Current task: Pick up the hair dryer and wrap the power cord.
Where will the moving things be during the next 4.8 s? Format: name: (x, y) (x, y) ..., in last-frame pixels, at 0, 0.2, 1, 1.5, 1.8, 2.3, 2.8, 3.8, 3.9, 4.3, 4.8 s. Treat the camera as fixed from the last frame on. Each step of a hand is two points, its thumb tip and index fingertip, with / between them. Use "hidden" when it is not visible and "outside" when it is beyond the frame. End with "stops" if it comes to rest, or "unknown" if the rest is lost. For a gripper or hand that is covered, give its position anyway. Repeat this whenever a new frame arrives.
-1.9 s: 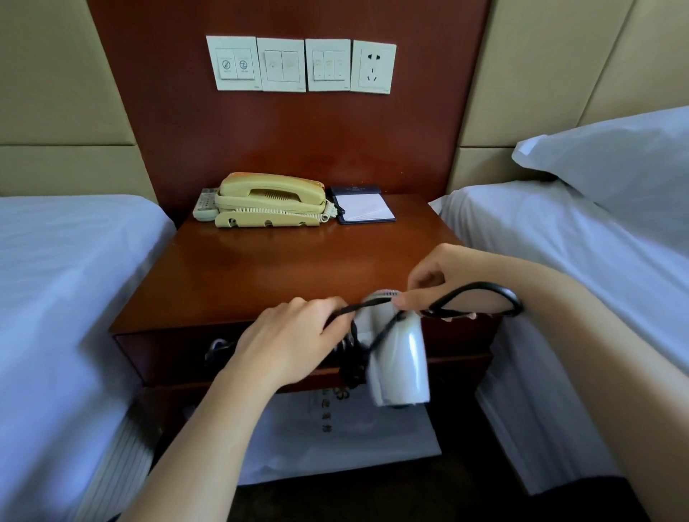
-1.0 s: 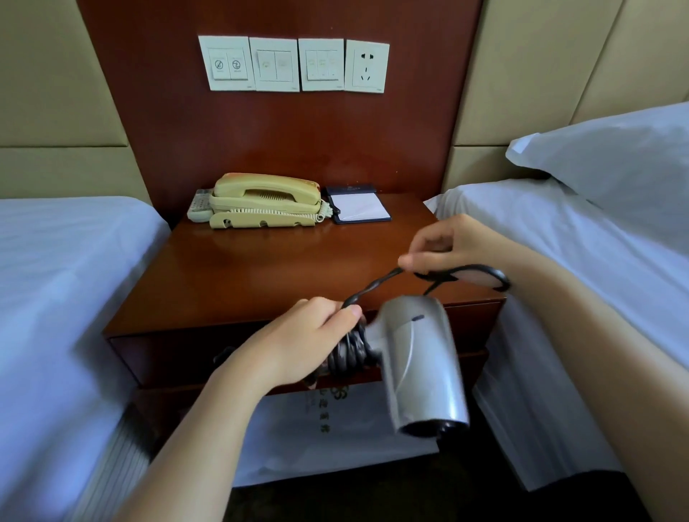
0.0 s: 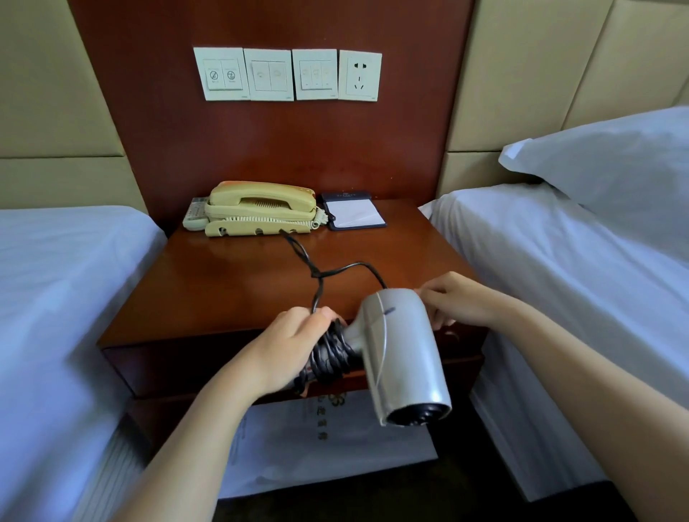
silver hair dryer with black cord: (372, 344) (390, 364) (358, 338) (292, 285) (294, 267) (369, 327) (333, 277) (291, 248) (293, 247) (294, 250) (283, 237)
left hand: (335, 300)/(333, 343) (356, 316)/(345, 358) (313, 291)/(328, 333) (257, 285)/(270, 320) (261, 272)/(295, 298) (325, 293)/(361, 295) (296, 270)/(334, 312) (254, 266)/(289, 279) (287, 263)/(293, 276) (321, 286)/(323, 277) (298, 300)/(265, 247)
right hand: (411, 292)/(417, 316) (394, 255)/(383, 264) (424, 239)/(439, 262) (445, 270)/(466, 294) (410, 316)/(436, 351) (401, 271)/(388, 272) (343, 313)/(343, 338) (297, 316)/(335, 326) (308, 294)/(337, 316) (318, 301)/(331, 316) (335, 326)/(355, 337)

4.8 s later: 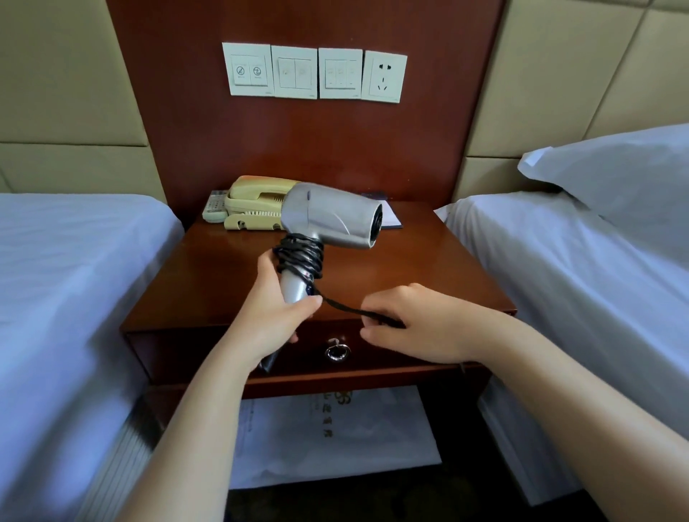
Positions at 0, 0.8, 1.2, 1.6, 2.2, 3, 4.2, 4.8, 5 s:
silver hair dryer with black cord: (309, 234) (428, 336) (425, 330) (413, 338) (311, 231) (418, 342) (407, 338) (336, 251) (334, 254)
left hand: (319, 296)/(288, 243) (398, 321)/(396, 300) (378, 308)/(399, 300) (364, 309)/(381, 337) (275, 257)/(305, 282) (369, 285)/(368, 339) (347, 308)/(340, 338) (300, 270)/(325, 297) (305, 270)/(322, 301)
right hand: (358, 324)/(376, 335) (364, 277)/(405, 279) (418, 279)/(461, 296) (438, 241)/(462, 269) (377, 333)/(387, 355) (364, 292)/(396, 300) (440, 267)/(475, 289) (398, 339)/(397, 354) (375, 316)/(393, 336)

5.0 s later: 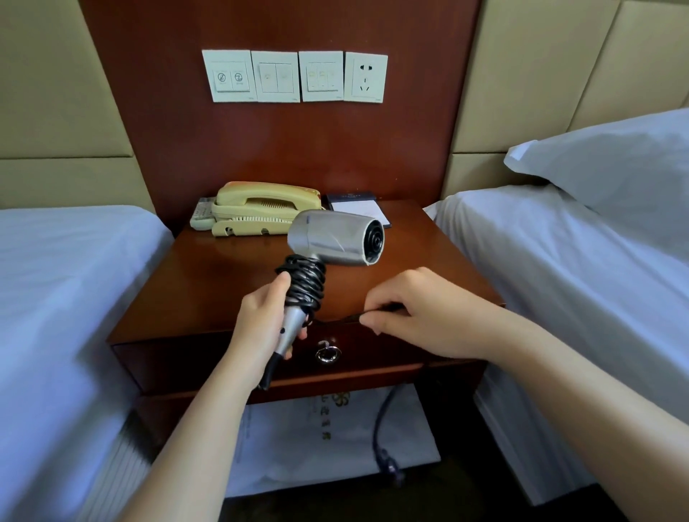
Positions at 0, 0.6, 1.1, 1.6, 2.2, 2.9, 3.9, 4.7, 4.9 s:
silver hair dryer with black cord: (315, 256) (378, 352) (402, 338) (404, 334) (314, 242) (403, 339) (326, 237) (337, 251) (323, 253)
left hand: (289, 273)/(308, 304) (337, 276)/(384, 313) (353, 310)/(337, 346) (333, 309)/(358, 298) (265, 259)/(304, 288) (355, 291)/(352, 365) (326, 269)/(350, 292) (316, 263)/(331, 290) (297, 264)/(305, 275)
right hand: (356, 316)/(375, 335) (321, 312)/(328, 317) (376, 276)/(433, 286) (407, 255)/(445, 273) (393, 315)/(394, 340) (351, 278)/(384, 282) (359, 278)/(343, 279) (352, 261)/(348, 276) (354, 253)/(348, 273)

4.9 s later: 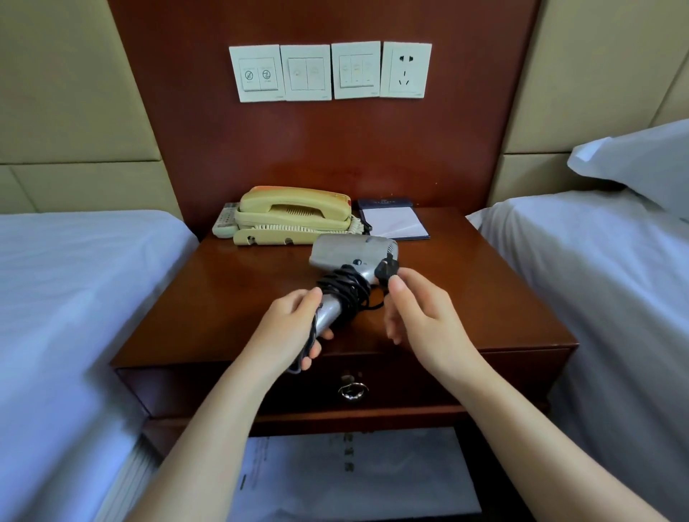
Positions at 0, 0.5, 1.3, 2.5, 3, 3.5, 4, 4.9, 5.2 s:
silver hair dryer with black cord: (351, 273) (354, 280) (376, 278) (390, 278) (379, 282) (379, 288) (370, 272) (379, 276) (379, 276)
left hand: (320, 284)/(330, 296) (326, 306)/(318, 274) (335, 307)/(333, 304) (356, 313)/(357, 293) (340, 317)/(338, 305) (343, 314)/(331, 319) (338, 300)/(333, 301) (344, 295)/(340, 298) (336, 283)/(347, 293)
right hand: (388, 277)/(380, 301) (371, 288)/(368, 289) (355, 295)/(346, 268) (364, 324)/(371, 290) (372, 303)/(382, 292) (394, 281)/(388, 267) (353, 328)/(354, 309) (359, 335)/(365, 321) (356, 322)/(368, 316)

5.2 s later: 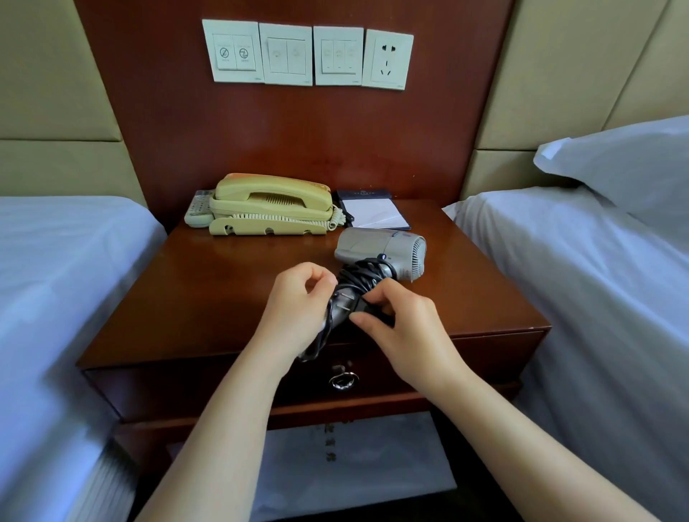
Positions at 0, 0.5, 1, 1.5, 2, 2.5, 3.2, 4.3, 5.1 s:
silver hair dryer with black cord: (372, 265) (387, 266) (400, 253) (393, 254) (410, 263) (401, 252) (413, 240) (415, 250) (401, 240)
left hand: (327, 272)/(339, 283) (355, 286)/(355, 288) (363, 273)/(371, 272) (356, 282)/(354, 288) (358, 281)/(365, 282) (346, 278)/(357, 283) (366, 279)/(373, 285) (382, 285)/(376, 290) (372, 302)/(381, 276)
right hand: (350, 311)/(362, 305) (355, 306)/(378, 309) (375, 288)/(389, 276) (378, 299)/(396, 308) (376, 298)/(403, 319) (390, 309)/(404, 314) (399, 296)/(415, 309) (390, 305)/(405, 315) (389, 275)/(395, 284)

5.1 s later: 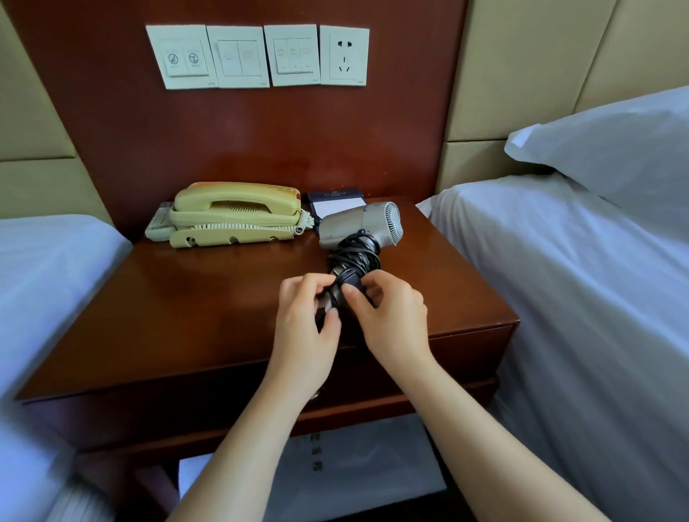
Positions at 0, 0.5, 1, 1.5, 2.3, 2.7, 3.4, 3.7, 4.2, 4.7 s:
silver hair dryer with black cord: (357, 242) (366, 241) (343, 245) (341, 250) (337, 247) (333, 245) (330, 243) (325, 244) stops
left hand: (331, 309)/(339, 281) (352, 288)/(352, 277) (327, 290)/(324, 286) (318, 280)/(311, 290) (321, 293)/(320, 289) (313, 299)/(313, 298) (309, 298)/(315, 302) (312, 282)/(309, 289) (314, 277)/(308, 301) (307, 286)/(320, 299)
right hand: (346, 280)/(356, 288) (373, 279)/(374, 277) (346, 296)/(351, 286) (324, 303)/(340, 304) (339, 279)/(341, 288) (329, 290)/(333, 278) (327, 283)/(344, 287) (332, 282)/(348, 282) (326, 301)/(349, 300) (330, 323)/(352, 321)

